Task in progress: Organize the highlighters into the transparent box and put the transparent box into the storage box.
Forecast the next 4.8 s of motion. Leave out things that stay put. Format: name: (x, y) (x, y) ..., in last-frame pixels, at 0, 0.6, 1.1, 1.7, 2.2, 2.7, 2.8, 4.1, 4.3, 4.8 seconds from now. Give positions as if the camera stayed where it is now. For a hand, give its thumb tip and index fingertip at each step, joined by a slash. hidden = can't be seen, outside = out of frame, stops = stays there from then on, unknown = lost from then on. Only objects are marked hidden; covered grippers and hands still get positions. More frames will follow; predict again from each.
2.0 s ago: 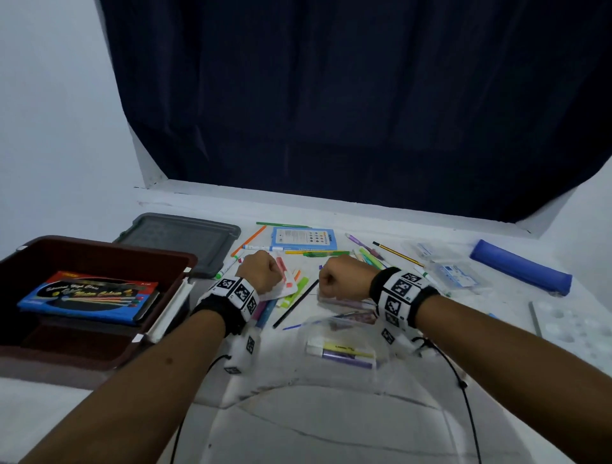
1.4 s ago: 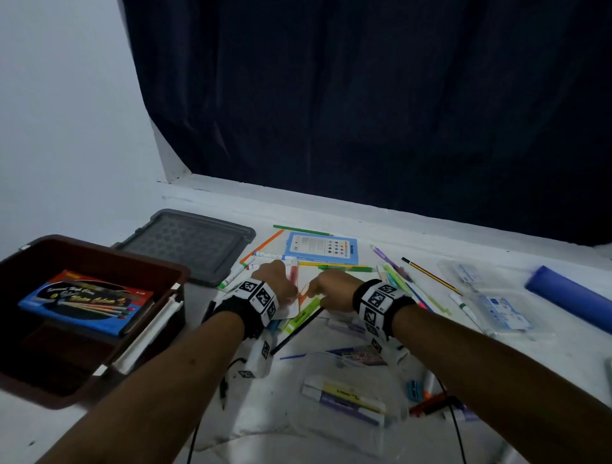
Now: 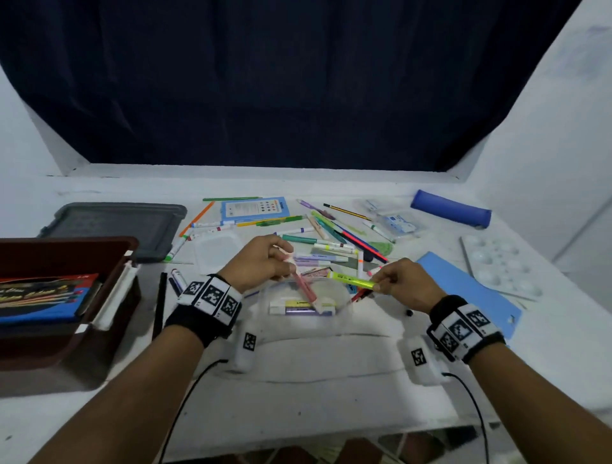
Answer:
red highlighter: (304, 285) (312, 307) (313, 321) (308, 319) (275, 320) stops
lime green highlighter: (351, 280) (362, 299) (362, 299) (363, 300) (359, 299) (351, 324) (351, 324) (285, 314) (279, 318) (272, 326)
transparent plastic box: (304, 304) (304, 304) (304, 304) (304, 304) (304, 304) (304, 304) (304, 304) (274, 307) stops
left hand: (292, 268)/(294, 255) (321, 294)/(335, 299) (322, 310)/(327, 309) (308, 311)/(311, 308) (280, 286)/(277, 276) (267, 296)/(269, 281) (264, 296)/(266, 281) (238, 291)/(239, 292) stops
right hand: (377, 287)/(372, 289) (380, 305)/(377, 303) (380, 306)/(377, 305) (380, 305)/(375, 304) (366, 312)/(368, 294) (359, 294)/(357, 294) (363, 291)/(345, 288) (296, 294)/(306, 299) (289, 298)/(289, 305) (294, 313)/(290, 316)

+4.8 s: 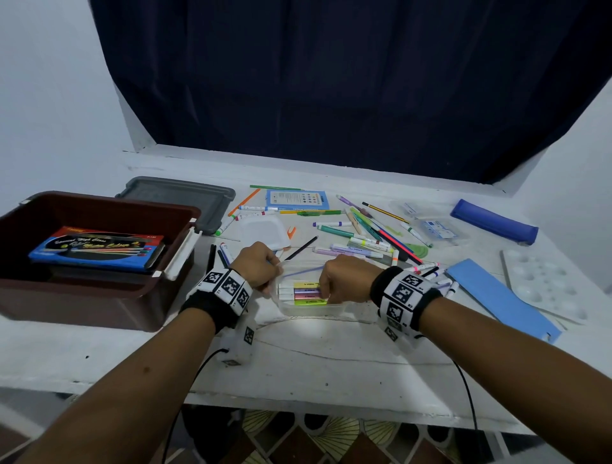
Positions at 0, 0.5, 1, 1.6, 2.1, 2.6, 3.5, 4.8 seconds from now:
orange highlighter: hidden hidden hidden (286, 241) (293, 238) (313, 240) (350, 270) (349, 272)
magenta highlighter: (260, 260) (260, 260) (260, 260) (260, 260) (264, 253) (269, 246) (311, 266) (318, 281)
small translucent white lid: (263, 232) (263, 232) (263, 232) (256, 224) (249, 224) (245, 226) stops
left hand: (280, 270)/(279, 270) (280, 270)/(280, 271) (271, 253)/(273, 257) (255, 241)/(257, 241) (260, 248)/(250, 246) (260, 254)/(258, 252) (309, 252)/(301, 252) (300, 268)/(294, 266)
right hand: (329, 296)/(325, 298) (335, 297)/(326, 299) (318, 270)/(322, 272) (300, 231)/(285, 231) (305, 234)/(300, 236) (326, 248)/(326, 251) (361, 284)/(365, 285) (359, 288)/(362, 289)

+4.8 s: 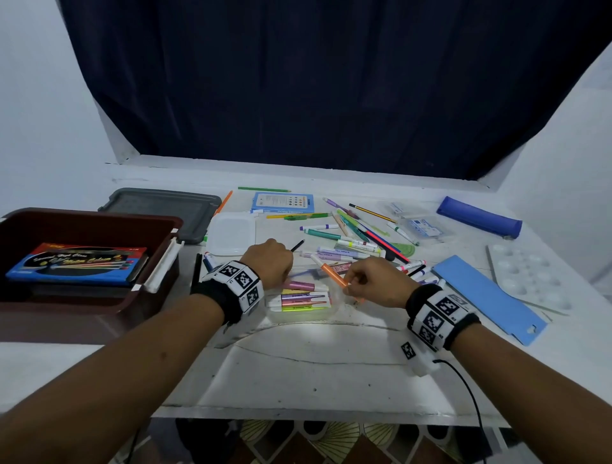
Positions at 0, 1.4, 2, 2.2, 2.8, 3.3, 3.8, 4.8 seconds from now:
orange highlighter: (334, 276) (297, 266) (291, 297) (294, 291) stops
blue highlighter: (259, 262) (259, 262) (259, 262) (259, 262) (259, 262) (259, 262) (259, 262) (275, 226)
left hand: (286, 273)/(280, 272) (261, 275)/(260, 280) (255, 278)/(261, 284) (258, 278)/(261, 283) (260, 276)/(262, 281) (258, 277)/(262, 282) (256, 270)/(258, 277) (264, 235)/(269, 235)
right hand: (345, 291)/(348, 292) (290, 264)/(296, 264) (286, 281)/(292, 285) (294, 277)/(296, 281) (290, 283)/(294, 289) (294, 284)/(293, 287) (291, 286)/(291, 286) (338, 236)/(337, 240)

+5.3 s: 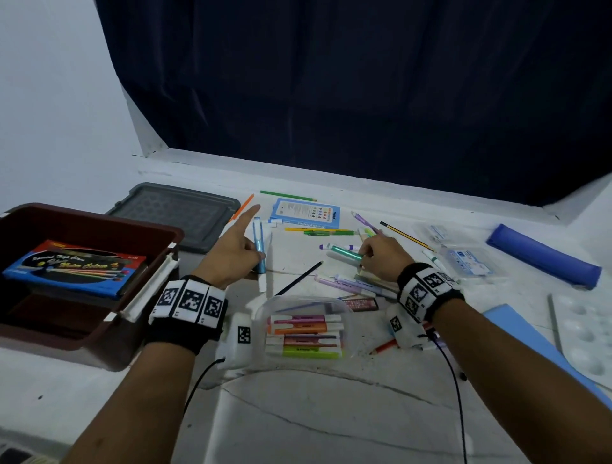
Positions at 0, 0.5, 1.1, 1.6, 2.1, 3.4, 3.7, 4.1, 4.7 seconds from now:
blue highlighter: (259, 251) (297, 310) (313, 330) (314, 331) (298, 332) stops
teal highlighter: (346, 254) (362, 288) (373, 333) (370, 334) (363, 335) (285, 341) (288, 339) (301, 344) (301, 344)
left hand: (262, 255)/(263, 207) (289, 297)/(272, 277) (303, 328)/(296, 326) (302, 331)/(301, 323) (300, 323)/(294, 325) (264, 320)/(258, 320) (264, 320)/(257, 319) (265, 321)/(257, 320) (271, 302)/(264, 304)
right hand: (368, 258)/(363, 260) (373, 310)/(366, 305) (375, 356)/(376, 342) (372, 358)/(372, 344) (366, 357)/(365, 341) (299, 349)/(297, 345) (297, 344)/(297, 337) (303, 344)/(300, 335) (311, 342)/(311, 338)

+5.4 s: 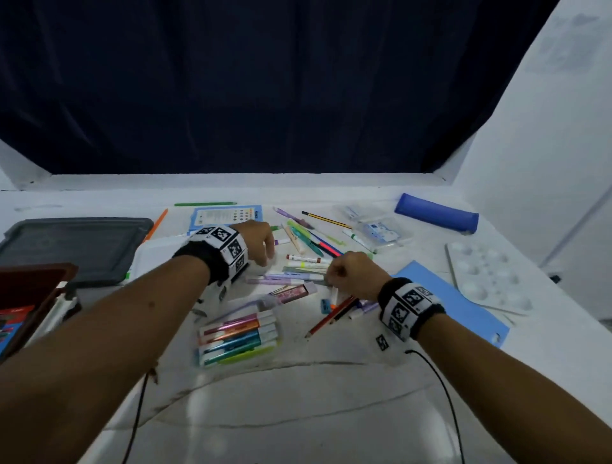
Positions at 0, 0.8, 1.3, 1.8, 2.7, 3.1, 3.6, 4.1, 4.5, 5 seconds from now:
lilac highlighter: (273, 281) (275, 268) (249, 246) (217, 319) (235, 323) (194, 334) stops
pale lavender highlighter: (292, 276) (291, 267) (283, 282) (286, 307) (298, 287) (267, 303) (232, 353) (228, 354) (221, 357) (228, 318)
left hand: (263, 264)/(270, 258) (249, 259)/(253, 261) (242, 227)/(245, 215) (246, 289)/(263, 281) (259, 304)/(256, 298) (214, 305)/(214, 297) (192, 315)/(203, 314) (193, 315)/(204, 312) stops
right hand: (332, 277)/(331, 284) (313, 272)/(318, 277) (296, 290)/(297, 294) (308, 331)/(313, 334) (319, 309)/(311, 295) (289, 321)/(271, 299) (263, 339)/(254, 344) (243, 353)/(241, 348) (231, 356)/(239, 352) (238, 325)/(224, 310)

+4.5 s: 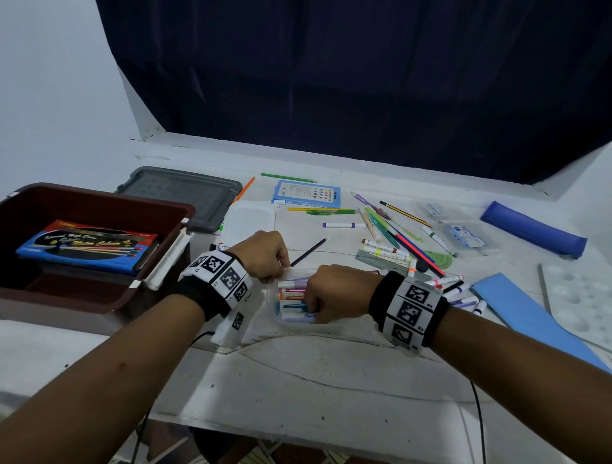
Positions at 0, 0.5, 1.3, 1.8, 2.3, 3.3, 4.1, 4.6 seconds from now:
pale lavender highlighter: (298, 316) (310, 282) (316, 288) (307, 291) (291, 291) (288, 285) (318, 286) (318, 286)
left hand: (278, 273)/(287, 273) (279, 273)/(287, 271) (277, 274)/(286, 272) (276, 275)/(286, 271) (277, 275)/(287, 272) (280, 274)/(287, 271) (305, 251)/(308, 254) (373, 246)/(374, 248)
right hand: (309, 318)/(315, 316) (320, 291)/(308, 274) (320, 274)/(311, 268) (323, 298)/(327, 287) (304, 302)/(305, 294) (296, 307)/(295, 296) (336, 285)/(337, 283) (437, 305)/(433, 313)

